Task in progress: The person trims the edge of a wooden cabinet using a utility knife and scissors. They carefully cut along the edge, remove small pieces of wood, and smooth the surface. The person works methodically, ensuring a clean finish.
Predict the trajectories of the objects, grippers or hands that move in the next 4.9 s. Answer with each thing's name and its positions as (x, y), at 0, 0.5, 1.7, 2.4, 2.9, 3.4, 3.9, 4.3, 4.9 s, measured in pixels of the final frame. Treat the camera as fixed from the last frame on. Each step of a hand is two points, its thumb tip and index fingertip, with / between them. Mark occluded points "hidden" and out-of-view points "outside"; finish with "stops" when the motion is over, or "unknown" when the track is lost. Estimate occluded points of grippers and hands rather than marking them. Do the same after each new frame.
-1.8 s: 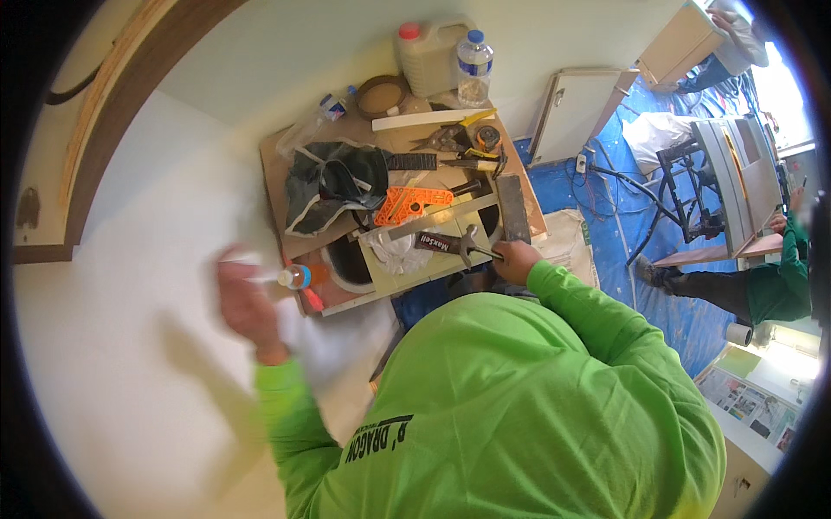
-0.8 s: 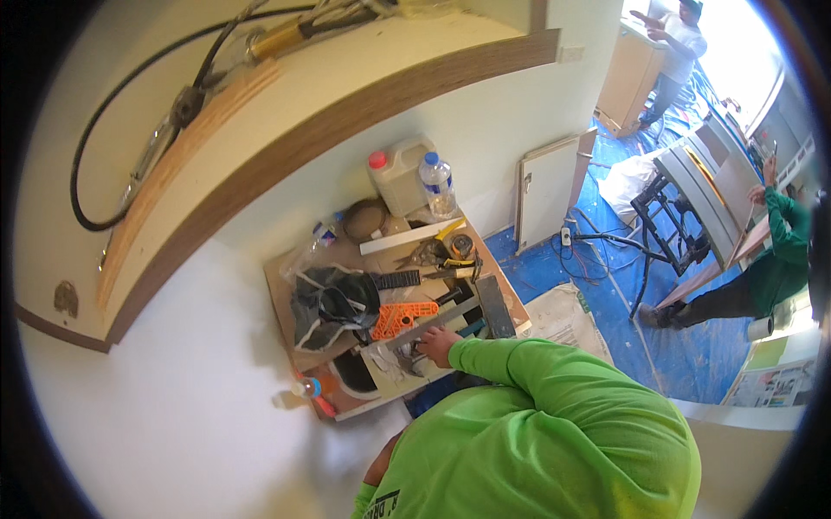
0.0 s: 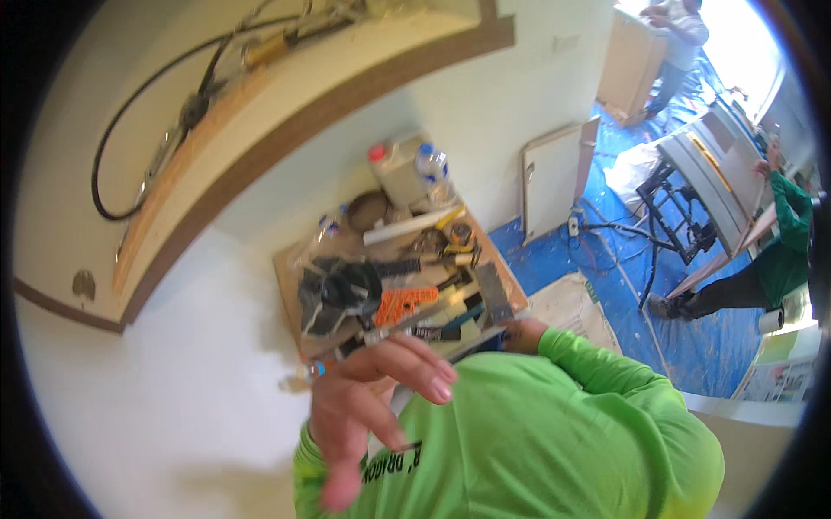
long chisel with pale handle: (436, 263) (436, 263) (436, 262) (449, 285) (463, 301) (479, 306) (523, 294) (541, 267) (550, 250)
black ribbed sheath: (397, 267) (397, 267) (397, 267) (404, 277) (413, 288) (425, 299) (377, 299) (405, 272) (407, 276)
left hand: (334, 483)/(402, 443) (616, 417)/(662, 355) (429, 363)/(427, 345) (402, 312)/(410, 313) (406, 287)/(416, 287) (401, 286)/(415, 289) (350, 283)/(356, 286) (416, 281)/(397, 280) (420, 281)/(400, 269)
right hand: (504, 346)/(498, 326) (542, 333)/(543, 324) (441, 273)/(437, 267) (449, 298)/(447, 290) (467, 310)/(462, 308) (488, 319)/(485, 312) (548, 307)/(540, 300) (559, 291)/(559, 280) (559, 281)/(552, 270)

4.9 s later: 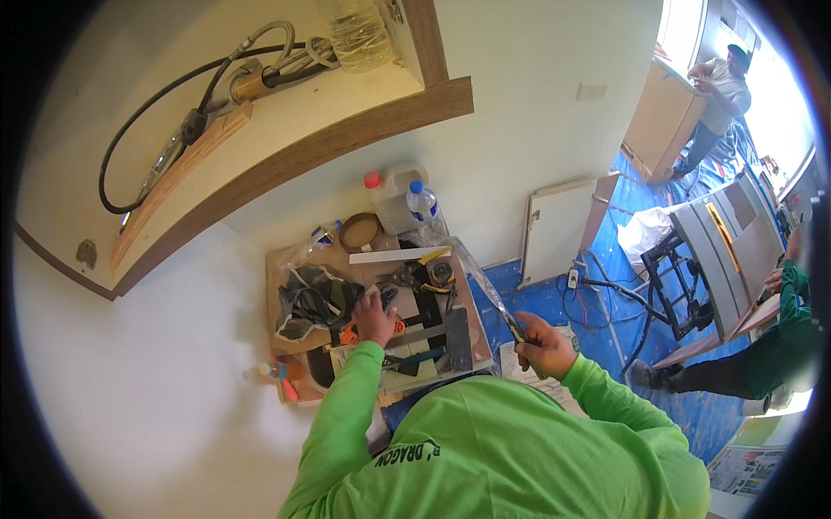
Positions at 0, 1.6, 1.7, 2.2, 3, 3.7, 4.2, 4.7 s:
long chisel with pale handle: (508, 318) (711, 14) outside outside (463, 5) outside (492, 4) (477, 8)
left hand: (395, 310)/(379, 294) (404, 73)/(394, 30) (403, 65)/(395, 30) (427, 98)/(405, 55) (423, 89)/(413, 84) stops

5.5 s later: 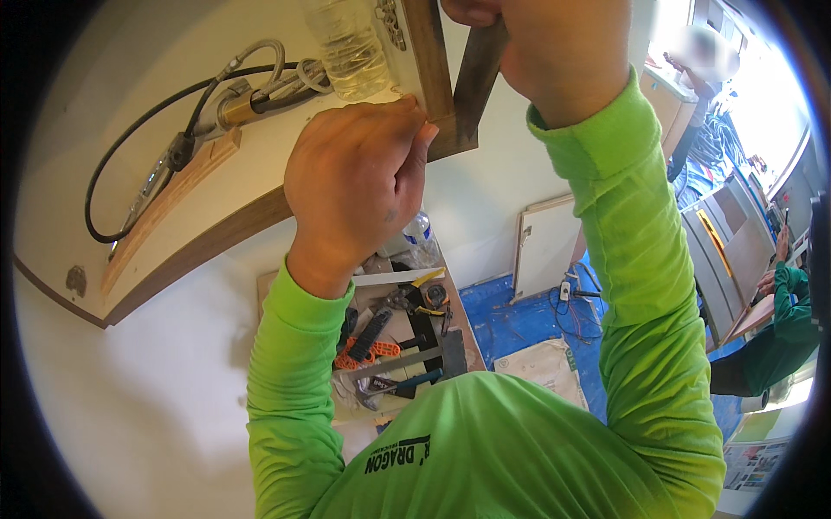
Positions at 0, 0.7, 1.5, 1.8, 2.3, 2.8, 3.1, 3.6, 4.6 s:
long chisel with pale handle: (484, 47) (479, 42) (472, 46) (475, 47) (486, 31) (471, 53) (470, 53) (473, 48) (520, 52)
left hand: (425, 131)/(418, 123) (424, 131)/(414, 131) (424, 132)/(417, 130) (424, 133)/(416, 130) (430, 126)/(414, 124) (431, 129)/(417, 125) (433, 128)/(422, 121) (431, 132)/(419, 128) (421, 160)/(427, 122)

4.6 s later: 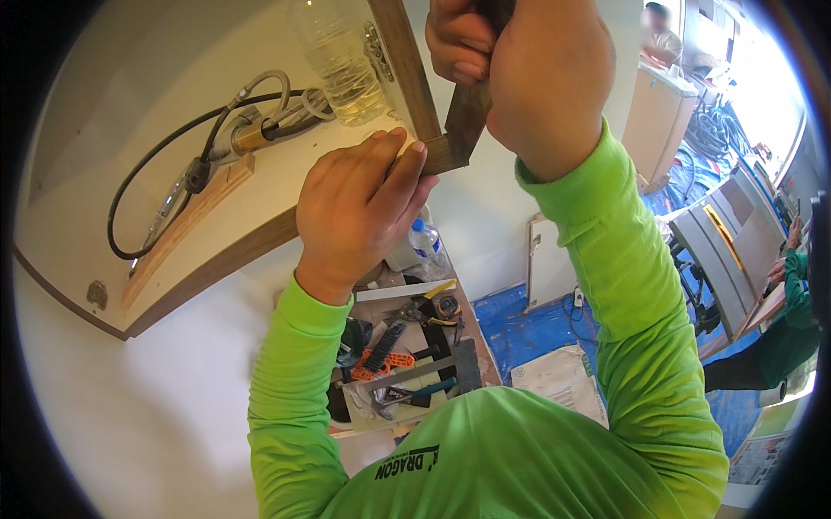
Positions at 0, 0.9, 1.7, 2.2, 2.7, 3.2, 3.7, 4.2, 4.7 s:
long chisel with pale handle: (478, 80) (463, 103) hidden hidden (442, 104) (490, 81) (495, 90) (473, 93) (461, 71)
left hand: (419, 178)/(419, 144) (420, 180)/(426, 147) (418, 153)/(413, 139) (419, 152)/(415, 139) (424, 156)/(412, 150) (413, 152)/(403, 146) (417, 152)/(407, 145) (428, 164)/(411, 148) (427, 161)/(410, 146)

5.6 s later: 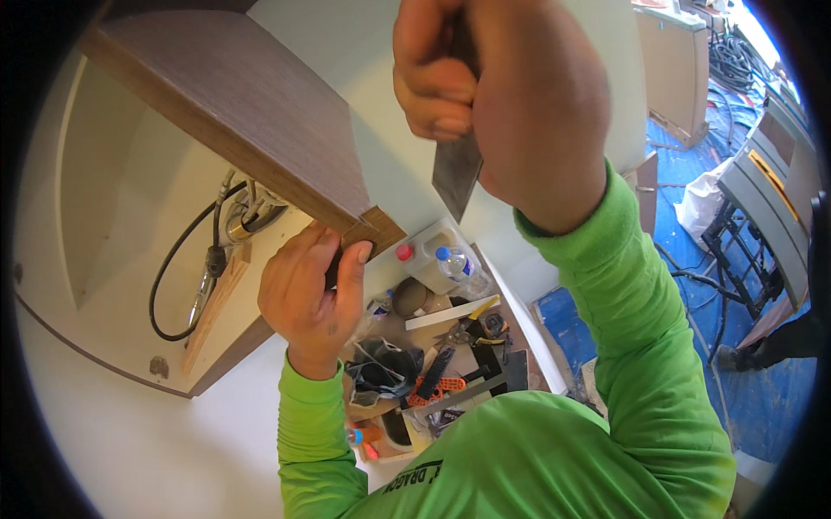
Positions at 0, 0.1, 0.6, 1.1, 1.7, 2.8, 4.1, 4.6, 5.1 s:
long chisel with pale handle: (465, 123) (464, 62) (433, 178) (444, 212) (434, 211) (337, 175) (303, 183) (224, 182) (272, 229)
left hand: (359, 243)/(334, 235) (360, 247)/(335, 239) (367, 252)/(337, 242) (366, 254)/(335, 245) (368, 255)/(336, 250) (356, 272)/(319, 252) (368, 234)/(350, 230) (373, 234)/(346, 226) (376, 235)/(347, 226)
right hand: outside/(395, 36) (382, 68)/(387, 105) (397, 224)/(384, 224) (424, 252)/(379, 232) (420, 250)/(372, 225) (358, 232)/(379, 229) outside/(253, 197) (174, 103)/(240, 213) (129, 92)/(243, 190)

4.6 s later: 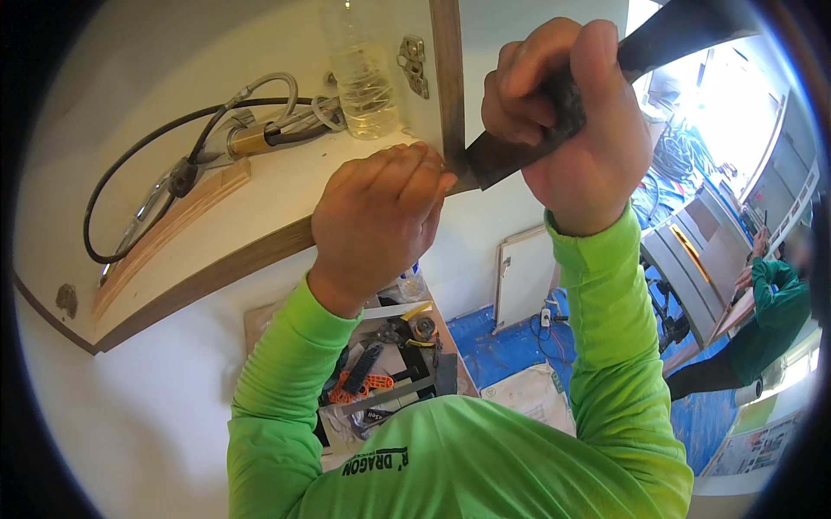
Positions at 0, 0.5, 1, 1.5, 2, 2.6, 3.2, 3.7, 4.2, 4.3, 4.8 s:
long chisel with pale handle: (604, 78) (538, 111) (501, 143) (494, 138) (520, 46) (494, 145) (484, 148) (491, 142) (482, 150) (489, 154) (486, 146)
left hand: (444, 179)/(438, 160) (445, 181)/(435, 161) (445, 178)/(431, 161) (444, 174)/(438, 159) (486, 179)/(420, 141) (469, 168)/(419, 140) (470, 170)/(422, 142) (482, 178)/(405, 146) (479, 174)/(414, 153) (477, 170)/(418, 149) (481, 168)/(436, 143)
right hand: (619, 35)/(528, 84) outside/(525, 73) outside/(512, 59) outside/(497, 62) outside/(467, 51) outside/(472, 38) outside/(466, 45) outside/(469, 33) outside/(464, 37) outside/(468, 41) outside/(468, 46)

